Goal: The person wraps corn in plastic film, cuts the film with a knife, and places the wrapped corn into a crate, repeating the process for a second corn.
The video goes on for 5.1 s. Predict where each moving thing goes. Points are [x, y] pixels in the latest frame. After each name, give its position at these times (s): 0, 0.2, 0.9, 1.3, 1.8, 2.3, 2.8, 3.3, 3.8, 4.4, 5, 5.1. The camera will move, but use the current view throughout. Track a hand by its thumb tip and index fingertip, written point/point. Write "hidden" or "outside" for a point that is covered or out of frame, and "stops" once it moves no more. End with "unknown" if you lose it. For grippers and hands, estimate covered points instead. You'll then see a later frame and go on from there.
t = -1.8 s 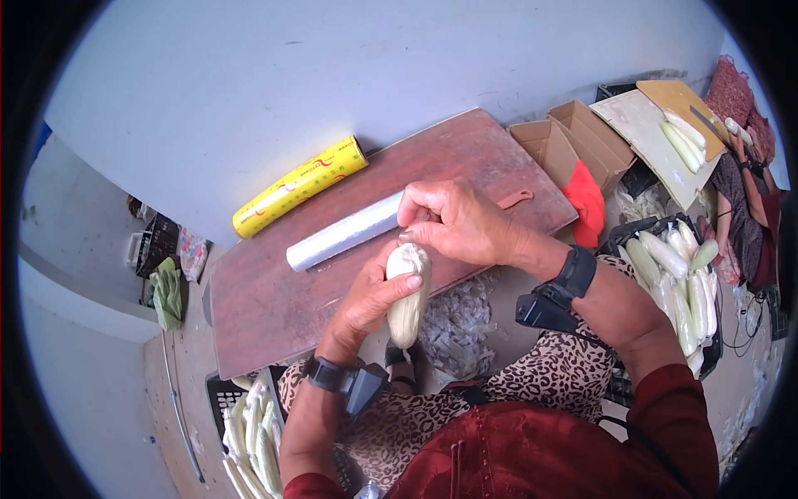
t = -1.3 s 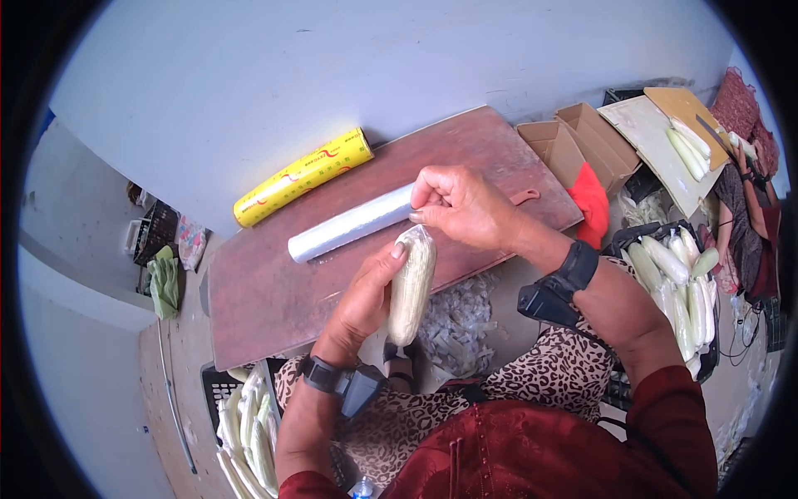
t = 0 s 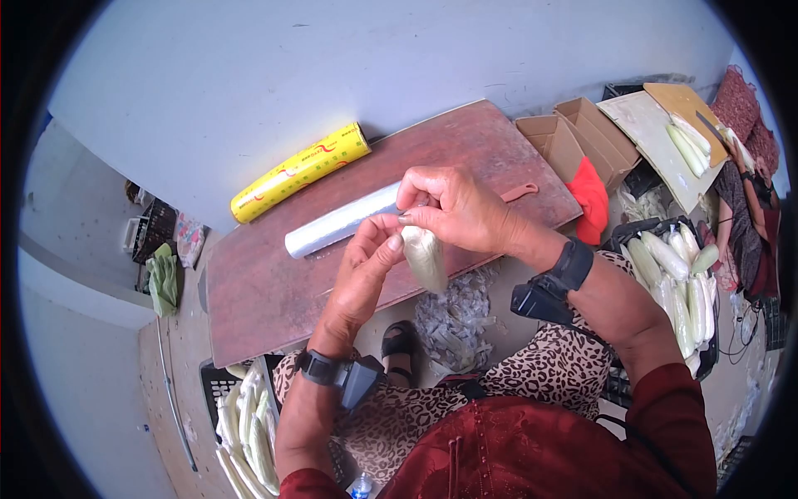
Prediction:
corn cob wrapped in plastic film: [424, 258] [439, 271] [421, 288] [419, 285] [422, 285] [420, 296] [427, 287] [415, 284] [410, 289] [429, 286] [415, 296] [416, 302]
left hand: [403, 239]/[405, 220] [410, 245]/[421, 223] [432, 268]/[423, 226] [423, 256]/[429, 233] [420, 268]/[430, 230] [438, 277]/[426, 237] [431, 280]/[434, 238] [430, 267]/[423, 229] [423, 262]/[424, 234] [442, 276]/[427, 235] [432, 275]/[421, 255] [433, 284]/[423, 263]
right hand: [408, 213]/[409, 206] [410, 219]/[410, 212] [408, 229]/[406, 221] [415, 221]/[411, 213] [419, 216]/[417, 209] [412, 229]/[411, 221] [419, 224]/[416, 217] [405, 224]/[408, 218] [411, 221]/[414, 214] [415, 223]/[413, 214] [417, 235]/[424, 225] [416, 244]/[423, 234]

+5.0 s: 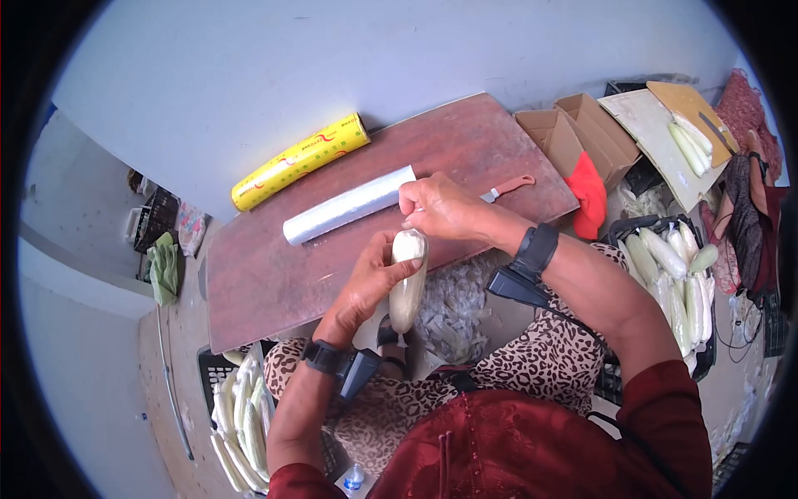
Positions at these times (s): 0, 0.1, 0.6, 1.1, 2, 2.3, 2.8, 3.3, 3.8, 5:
corn cob wrapped in plastic film: [407, 282] [408, 288] [427, 307] [426, 317] [423, 310] [423, 309] [424, 309] [429, 309] stops
knife with orange handle: [496, 191] [496, 191] [496, 191] [496, 191] [496, 191] [496, 191] [496, 191] [496, 191] [494, 195] [433, 262]
left hand: [423, 260]/[414, 241] [425, 270]/[416, 250] [433, 289]/[427, 269] [425, 286]/[428, 286] [422, 281]/[423, 276] [422, 280]/[428, 280] [417, 276]/[426, 275] [418, 277]/[430, 286] [418, 274]/[433, 287] [426, 285]/[433, 281]
right hand: [410, 221]/[417, 211] [409, 230]/[416, 220] [411, 257]/[413, 249] [413, 269]/[412, 262] [405, 265]/[405, 259] [400, 264]/[403, 256] [393, 260]/[396, 253] [458, 176]/[449, 169] [503, 187]/[493, 179] [452, 261]/[447, 253]

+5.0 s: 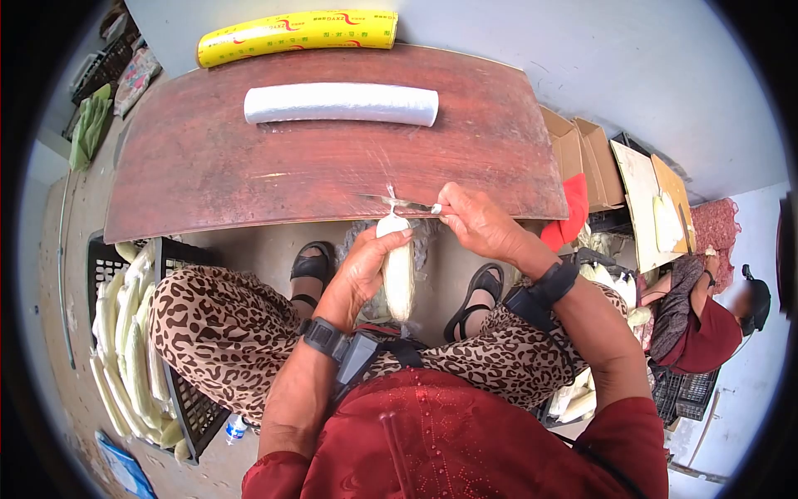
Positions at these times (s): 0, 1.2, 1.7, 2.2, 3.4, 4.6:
corn cob wrapped in plastic film: [397, 266] [388, 265] [381, 263] [374, 262] [425, 285] [442, 242]
knife with orange handle: [420, 207] [401, 210] [405, 215] [439, 225] [467, 180] [467, 180]
left hand: [407, 231]/[411, 228] [394, 221]/[394, 223] [391, 213]/[379, 228] [376, 217]/[375, 226] [414, 224]/[437, 240] [480, 248]/[463, 187]
right hand: [448, 216]/[448, 205] [428, 231]/[429, 224] [438, 240]/[433, 227] [471, 252]/[471, 241] [433, 233]/[419, 230] [460, 174]/[459, 173]

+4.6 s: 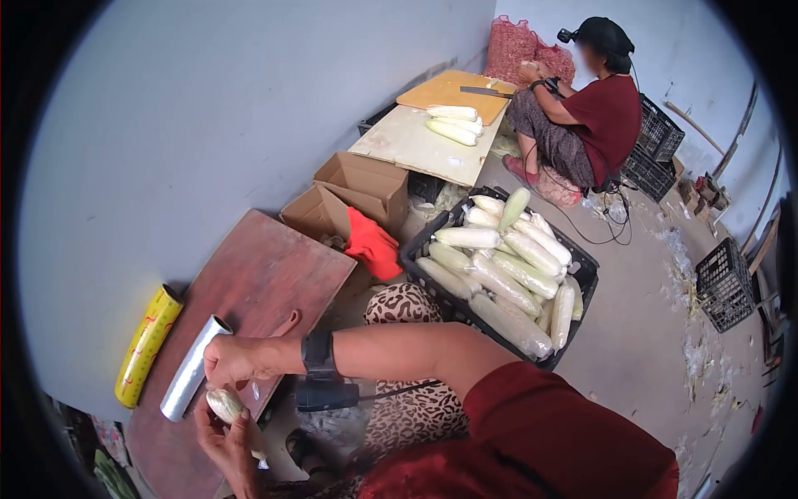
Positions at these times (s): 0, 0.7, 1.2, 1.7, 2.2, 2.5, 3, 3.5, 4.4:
corn cob wrapped in plastic film: [237, 422] [206, 383] [202, 386] [203, 390] [241, 336] [498, 212] [581, 281] [585, 278] hidden
left hand: [243, 411]/[219, 391] [208, 375]/[195, 350] [202, 372]/[187, 354] [187, 373]/[175, 353] [181, 364]/[191, 351] [187, 376]/[196, 363] [205, 367]/[214, 359] [227, 353]/[234, 350] [274, 389]/[268, 378]
right hand: [212, 388]/[214, 385] [186, 340]/[191, 345] [179, 342]/[183, 343] [177, 394]/[172, 346] [214, 327]/[219, 265] [485, 190]/[491, 170] [575, 254]/[585, 245] [576, 262]/[587, 252] [514, 207]/[514, 203]

